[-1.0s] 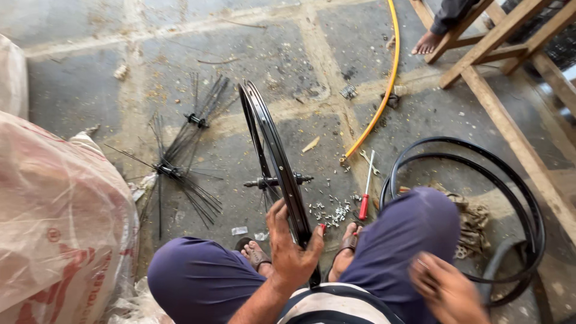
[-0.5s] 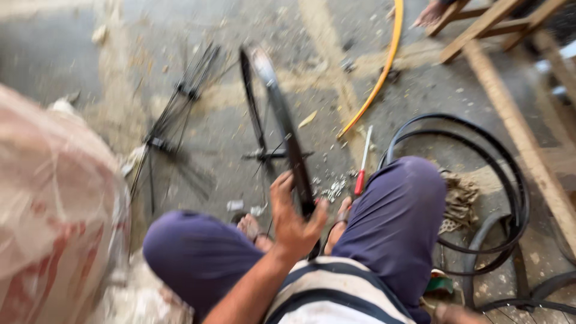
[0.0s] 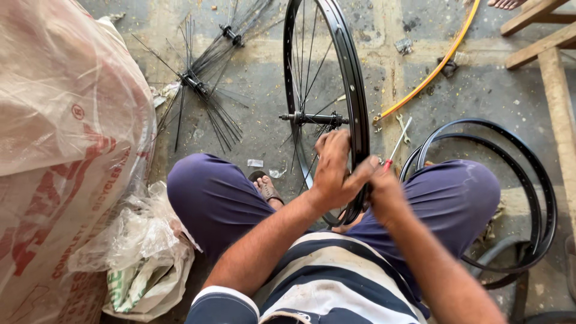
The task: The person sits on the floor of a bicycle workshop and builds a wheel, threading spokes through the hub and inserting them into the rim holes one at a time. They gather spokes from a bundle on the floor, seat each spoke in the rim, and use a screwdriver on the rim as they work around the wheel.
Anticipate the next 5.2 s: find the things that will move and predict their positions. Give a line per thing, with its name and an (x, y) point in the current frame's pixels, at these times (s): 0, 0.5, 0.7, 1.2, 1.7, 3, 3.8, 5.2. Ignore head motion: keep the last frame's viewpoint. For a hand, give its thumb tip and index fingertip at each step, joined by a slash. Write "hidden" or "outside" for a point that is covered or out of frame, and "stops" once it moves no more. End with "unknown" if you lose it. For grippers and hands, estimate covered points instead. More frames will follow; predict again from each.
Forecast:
black bicycle wheel with hub and spokes: (324, 112) (330, 124) stops
left hand: (374, 160)/(361, 143) (354, 124)/(363, 117) (357, 125)/(365, 119) (360, 124)/(369, 118) (361, 126)/(372, 117) (359, 123)/(372, 114) stops
right hand: (368, 168)/(366, 175) (343, 214)/(338, 210) (347, 207)/(343, 203) (392, 155)/(390, 149) (376, 124)/(373, 116) (373, 130)/(374, 112) (375, 133)/(374, 114) (381, 129)/(381, 109)

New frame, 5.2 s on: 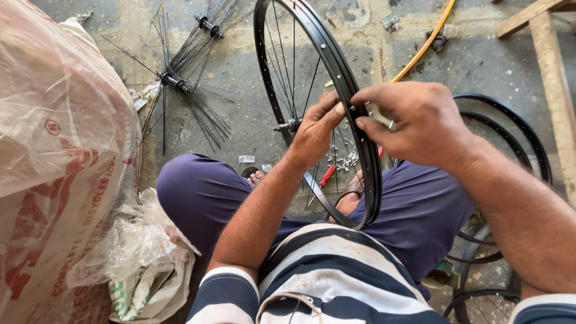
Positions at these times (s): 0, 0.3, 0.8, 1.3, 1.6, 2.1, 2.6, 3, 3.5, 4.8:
black bicycle wheel with hub and spokes: (318, 112) (316, 116) (320, 116) (322, 114) (319, 112) (316, 111) (319, 103) (326, 103) stops
left hand: (344, 110)/(356, 102) (344, 107)/(358, 97) (349, 112)/(361, 101) (352, 110)/(365, 100) (350, 107)/(363, 93) (293, 117)/(280, 117) (293, 130)/(283, 118) (296, 129)/(291, 125) (291, 123)/(289, 127) (300, 126)/(305, 125)
right hand: (367, 117)/(366, 96) (343, 139)/(339, 134) (365, 103)/(363, 111) (365, 127)/(358, 139) (402, 120)/(380, 132) (344, 120)/(353, 119) (352, 102)/(359, 99) (356, 99)/(365, 97) (359, 96)/(367, 95) (358, 94)/(367, 91)

